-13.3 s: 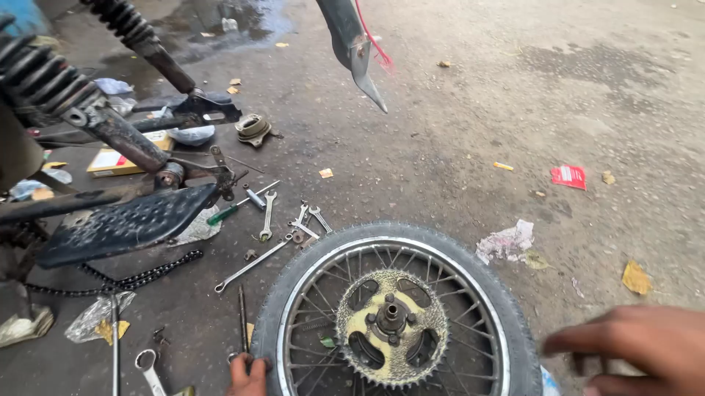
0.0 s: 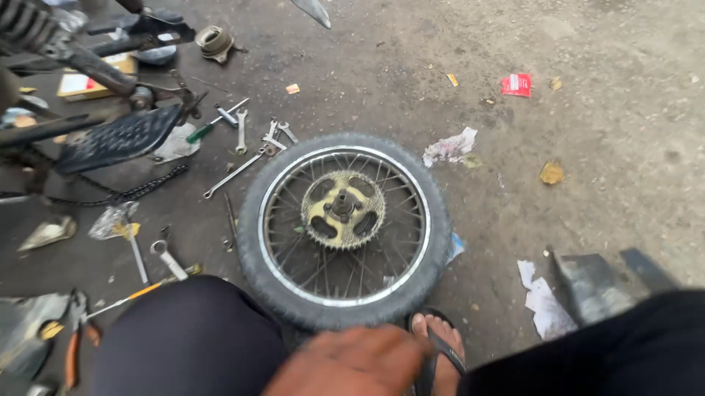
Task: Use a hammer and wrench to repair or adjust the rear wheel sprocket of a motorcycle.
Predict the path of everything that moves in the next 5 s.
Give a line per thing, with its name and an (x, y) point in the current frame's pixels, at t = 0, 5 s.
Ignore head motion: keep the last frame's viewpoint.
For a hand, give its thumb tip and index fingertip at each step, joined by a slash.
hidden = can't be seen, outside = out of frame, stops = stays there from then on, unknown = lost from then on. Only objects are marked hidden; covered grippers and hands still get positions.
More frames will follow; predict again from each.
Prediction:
right hand: (422, 336)/(426, 342) (393, 264)/(383, 250)

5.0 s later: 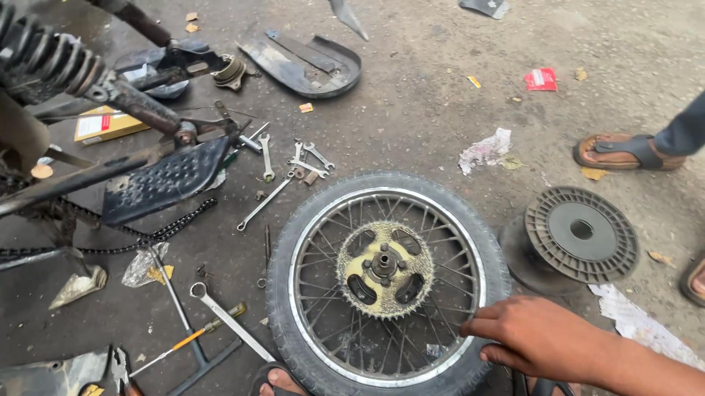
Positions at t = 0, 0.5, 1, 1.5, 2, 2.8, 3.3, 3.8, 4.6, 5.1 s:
steel hammer with dark handle: hidden hidden (126, 280) (534, 314) (522, 332) (517, 332) (518, 328) (504, 328) (509, 337) (512, 333)
short steel chisel: hidden hidden (14, 277) hidden hidden (399, 279) (401, 282) (395, 278) (402, 284) (403, 295)
right hand: (486, 358)/(466, 333) (559, 385)/(524, 358) (531, 352)/(492, 336) (524, 312)/(518, 315) (502, 326)/(498, 321) (501, 327)/(496, 324) (495, 319)/(494, 314) (490, 322)/(490, 317) (495, 329)/(491, 320) (503, 342)/(491, 313)

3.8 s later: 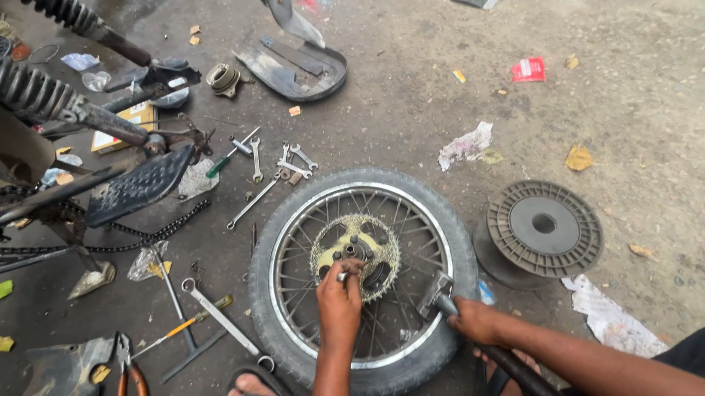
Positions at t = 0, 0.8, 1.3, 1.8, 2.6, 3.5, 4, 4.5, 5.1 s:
steel hammer with dark handle: (468, 324) (472, 333) (468, 328) (403, 351) (398, 363) (417, 340) (423, 343) (419, 328) (443, 313)
short steel chisel: (344, 275) (349, 281) (352, 292) (360, 292) (371, 291) (344, 289) (354, 286) (360, 283) (340, 281)
left hand: (354, 272)/(357, 272) (359, 275)/(360, 276) (362, 281)/(364, 281) (84, 214)/(112, 200) (313, 283)/(312, 283) (359, 276)/(355, 278) (363, 272)/(362, 274) (368, 279)/(367, 275) (354, 271)/(354, 274)
right hand: (453, 318)/(456, 314) (457, 325)/(457, 316) (456, 337)/(451, 309) (413, 360)/(373, 330) (409, 350)/(381, 322) (441, 364)/(405, 311) (439, 363)/(402, 312) (424, 346)/(388, 301) (452, 333)/(427, 287)

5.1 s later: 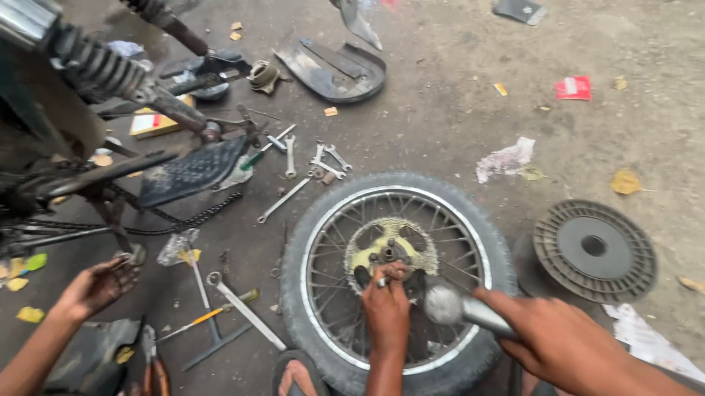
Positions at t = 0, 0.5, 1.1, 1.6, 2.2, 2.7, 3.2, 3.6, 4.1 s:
steel hammer with dark handle: (496, 321) (474, 368) (524, 279) (515, 236) (528, 243) (510, 260) (527, 228) (495, 283) (504, 264)
short steel chisel: (383, 280) (394, 267) (438, 214) (441, 214) (379, 221) (409, 213) (417, 222) (388, 221) (394, 222)
left hand: (398, 271)/(398, 275) (406, 260)/(407, 256) (425, 230)/(426, 221) (427, 229)/(428, 222) (390, 230)/(393, 227) (407, 225)/(407, 216) (411, 235)/(414, 228) (392, 234)/(398, 228) (400, 232)/(400, 225)
right hand: (506, 343)/(478, 293) (502, 382)/(468, 340) (505, 302)/(495, 261) (489, 248)/(495, 196) (499, 256)/(499, 206) (483, 275)/(484, 221) (495, 244)/(501, 179) (486, 292)/(478, 249) (485, 281)/(478, 237)

